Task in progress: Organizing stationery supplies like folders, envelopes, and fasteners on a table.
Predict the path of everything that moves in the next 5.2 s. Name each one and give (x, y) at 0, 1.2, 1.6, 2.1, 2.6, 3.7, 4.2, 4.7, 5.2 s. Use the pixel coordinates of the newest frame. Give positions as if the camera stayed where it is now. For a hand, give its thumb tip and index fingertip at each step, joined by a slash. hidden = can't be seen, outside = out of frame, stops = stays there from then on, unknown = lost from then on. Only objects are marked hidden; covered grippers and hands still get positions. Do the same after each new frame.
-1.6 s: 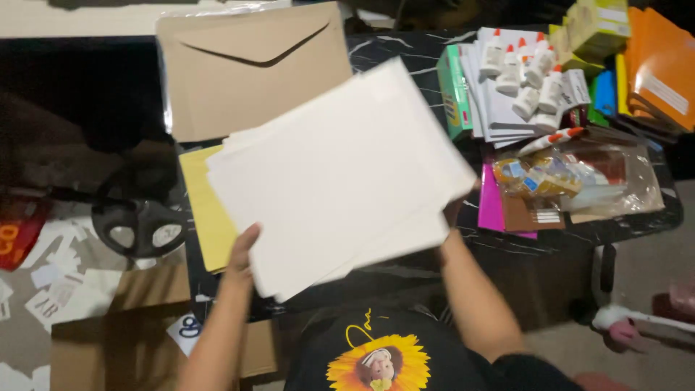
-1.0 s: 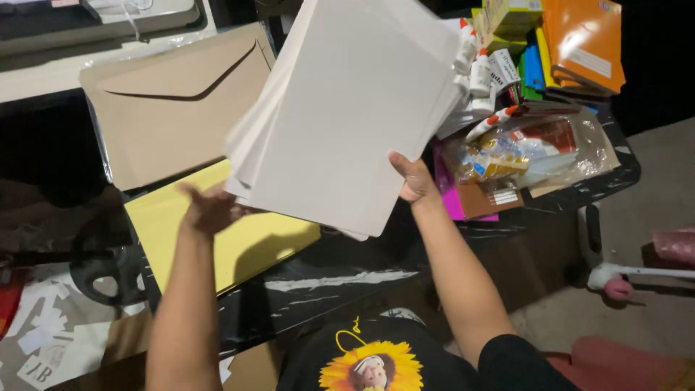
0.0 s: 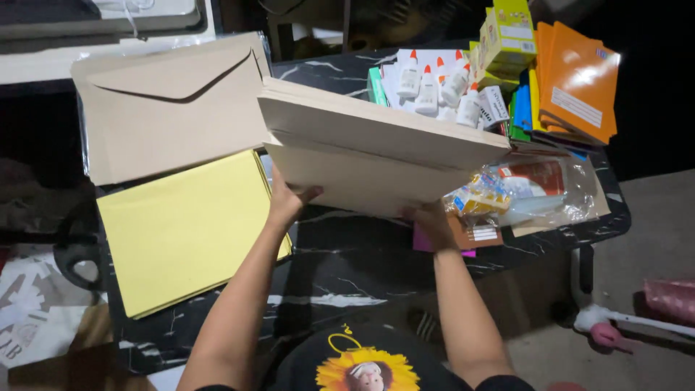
stack of white folders: (375, 152) (102, 235) (152, 252) (177, 239) (174, 249) stops
green paper fastener box: (377, 87) (377, 87) (377, 87) (377, 87) (354, 122) (314, 196) (311, 199) (312, 206) (318, 208)
left hand: (323, 187)/(293, 154) (70, 291)/(78, 253) (116, 280)/(111, 253) (129, 260)/(127, 241) (174, 215)/(151, 200) (264, 177)/(255, 172) (265, 173)/(258, 168) (265, 178)/(261, 173) (267, 177)/(267, 174)
right hand: (403, 210)/(406, 189) (319, 214)/(269, 201) (289, 238)/(289, 233) (294, 237)/(300, 246) (365, 151)/(380, 136) (364, 190)/(358, 172) (361, 198)/(358, 176) (368, 197)/(359, 173) (373, 178)/(368, 164)

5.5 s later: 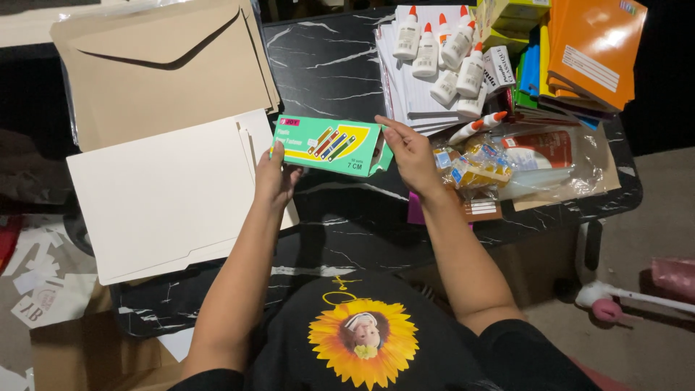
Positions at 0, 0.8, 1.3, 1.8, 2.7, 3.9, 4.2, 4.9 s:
green paper fastener box: (328, 144) (316, 130) (323, 126) (305, 113) (324, 80) (367, 75) (392, 86) (384, 90)
left hand: (277, 142)/(286, 145) (297, 144)/(288, 130) (299, 132)/(298, 118) (307, 134)/(269, 111) (349, 141)/(303, 104) (362, 170)/(357, 123) (367, 167)/(360, 114) (354, 120)/(340, 110)
right hand: (387, 130)/(378, 119) (401, 119)/(399, 123) (409, 135)/(383, 114) (367, 166)/(358, 139) (372, 131)/(374, 103) (425, 127)/(393, 79) (395, 114)/(384, 99) (380, 124)/(379, 101)

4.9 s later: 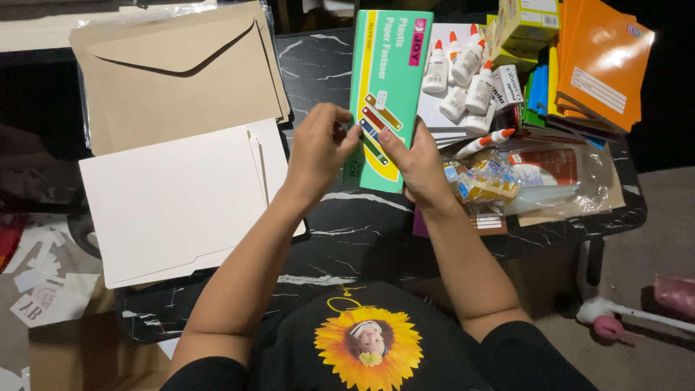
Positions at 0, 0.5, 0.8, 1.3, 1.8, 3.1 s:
green paper fastener box: (389, 100) (396, 104) (396, 103) (395, 100) (387, 110) (381, 82)
left hand: (359, 128)/(345, 118) (356, 137)/(353, 131) (352, 139)/(353, 130) (359, 145)/(364, 124) (367, 156)/(369, 139) (365, 129)/(365, 114)
right hand: (384, 132)/(383, 110) (417, 123)/(395, 116) (424, 126)/(399, 123) (423, 124)/(402, 106) (414, 132)/(393, 120) (408, 107)/(392, 87)

